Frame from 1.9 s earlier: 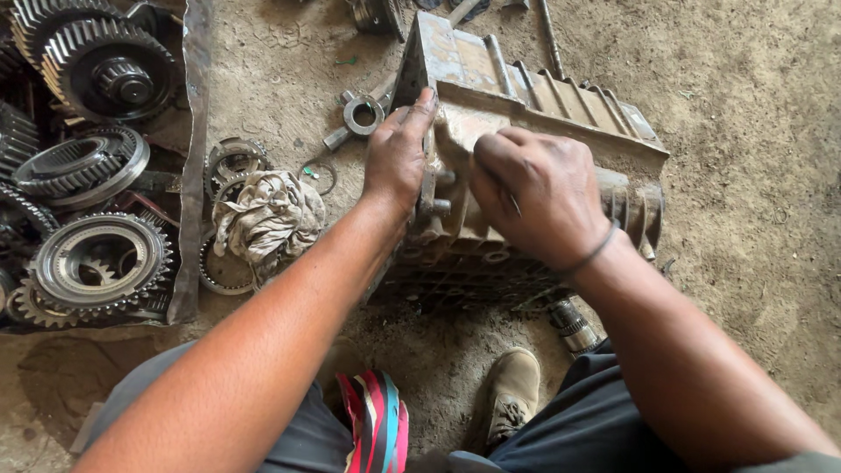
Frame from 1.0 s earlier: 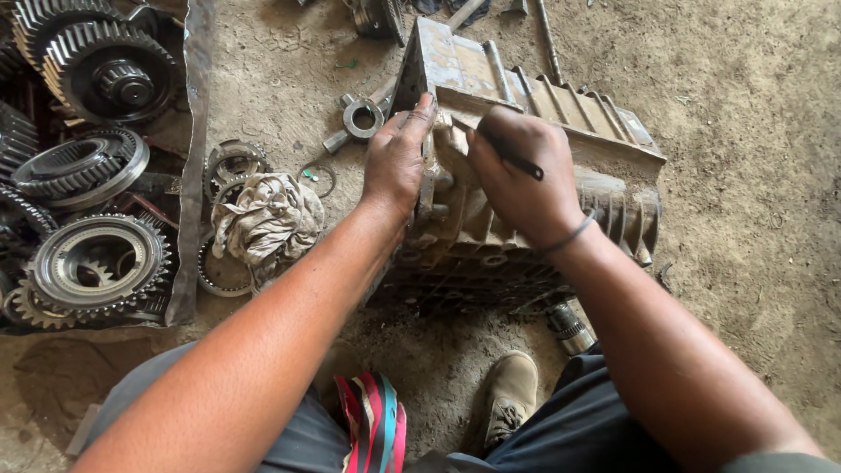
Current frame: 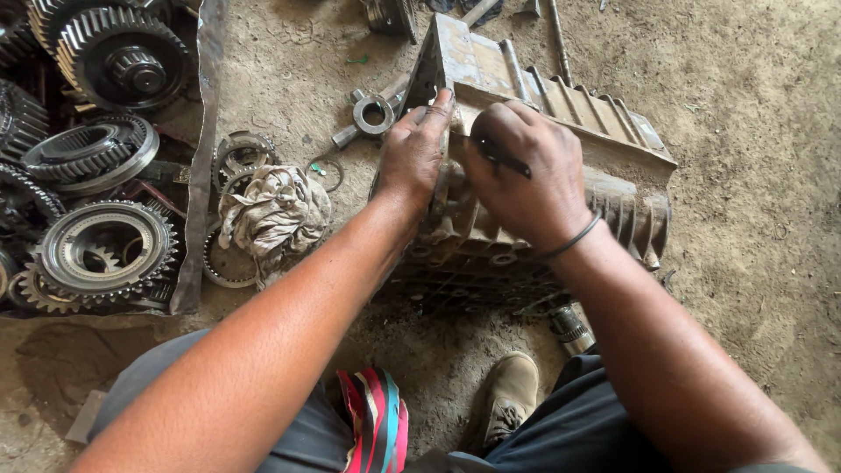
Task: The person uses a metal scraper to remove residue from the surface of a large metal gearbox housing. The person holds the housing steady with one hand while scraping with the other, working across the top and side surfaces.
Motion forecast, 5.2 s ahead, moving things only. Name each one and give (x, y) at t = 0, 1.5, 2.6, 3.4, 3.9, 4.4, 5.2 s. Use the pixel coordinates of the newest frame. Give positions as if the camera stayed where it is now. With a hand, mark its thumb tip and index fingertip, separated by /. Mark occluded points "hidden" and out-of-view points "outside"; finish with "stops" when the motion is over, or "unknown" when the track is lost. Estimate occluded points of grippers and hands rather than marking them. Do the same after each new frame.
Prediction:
thin dark metal scraper: (495, 152) (502, 187) (528, 194) (520, 198) (522, 183) (522, 176) (512, 160)
right hand: (468, 134)/(483, 151) (491, 173)/(508, 186) (499, 171)/(509, 195) (498, 174)/(505, 193) (500, 156)/(505, 181) (494, 162)/(502, 174) (469, 154)/(478, 170)

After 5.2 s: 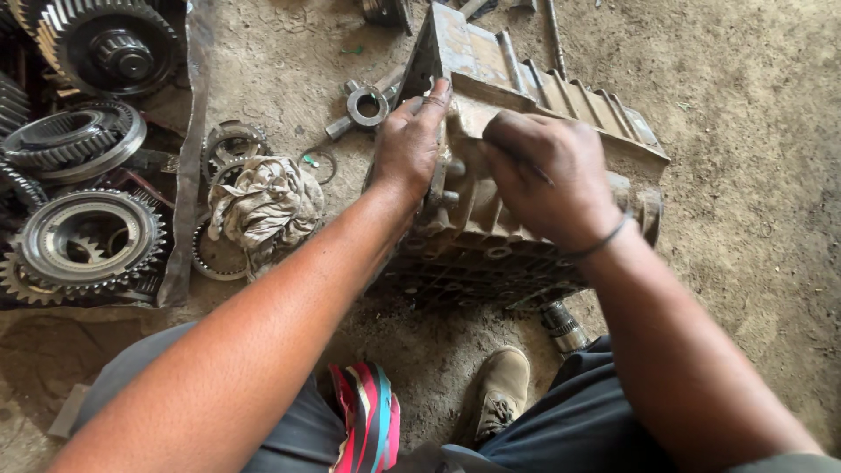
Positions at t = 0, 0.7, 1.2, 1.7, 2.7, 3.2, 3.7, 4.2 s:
thin dark metal scraper: (513, 152) (519, 157) (501, 142) (512, 143) (514, 128) (513, 126) (514, 107) (505, 116)
left hand: (441, 82)/(451, 109) (441, 84)/(456, 111) (439, 83)/(454, 113) (438, 82)/(458, 107) (430, 96)/(454, 116) (426, 97)/(451, 115) (423, 104)/(446, 113) (420, 104)/(447, 115)
right hand: (469, 146)/(478, 163) (483, 167)/(477, 178) (466, 132)/(475, 141) (460, 142)/(465, 148) (480, 113)/(479, 118) (470, 126)/(477, 137) (483, 100)/(483, 116) (479, 102)/(476, 112)

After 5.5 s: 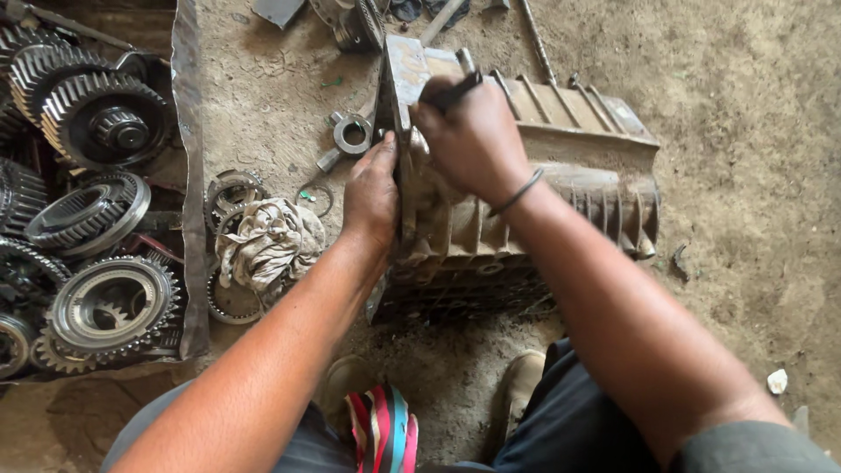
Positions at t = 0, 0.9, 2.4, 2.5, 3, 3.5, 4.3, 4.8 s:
thin dark metal scraper: (447, 96) (458, 80) (460, 86) (483, 74) (478, 83) (462, 87) (461, 107) (483, 88)
right hand: (420, 110)/(423, 117) (438, 102)/(442, 126) (427, 87)/(421, 101) (435, 87)/(424, 103) (433, 86)/(431, 103) (428, 97)/(427, 103) (428, 98)/(447, 114) (441, 103)/(449, 118)

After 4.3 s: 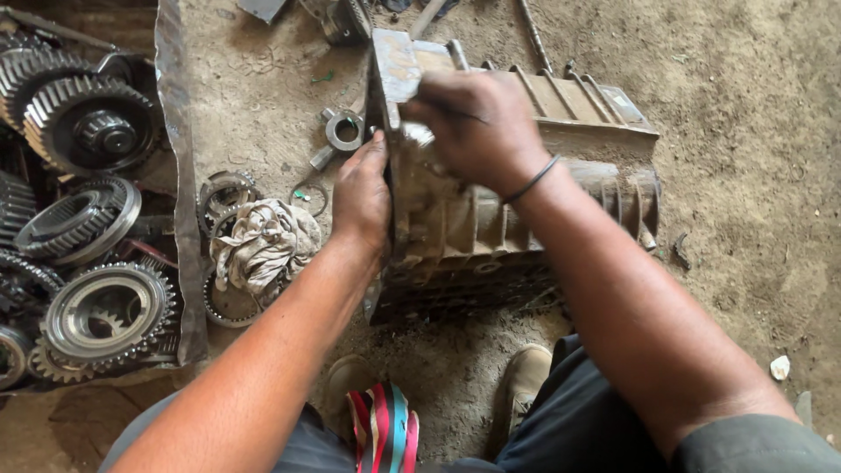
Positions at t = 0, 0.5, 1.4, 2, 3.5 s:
thin dark metal scraper: (444, 106) (466, 86) (452, 129) (446, 156) (463, 211)
large ribbed metal gearbox housing: (505, 180) (500, 183) (491, 181) (487, 182) (479, 184)
right hand: (410, 99)/(430, 114) (424, 103)/(433, 118) (413, 147)/(423, 166) (401, 169)/(404, 174) (427, 184)/(451, 209)

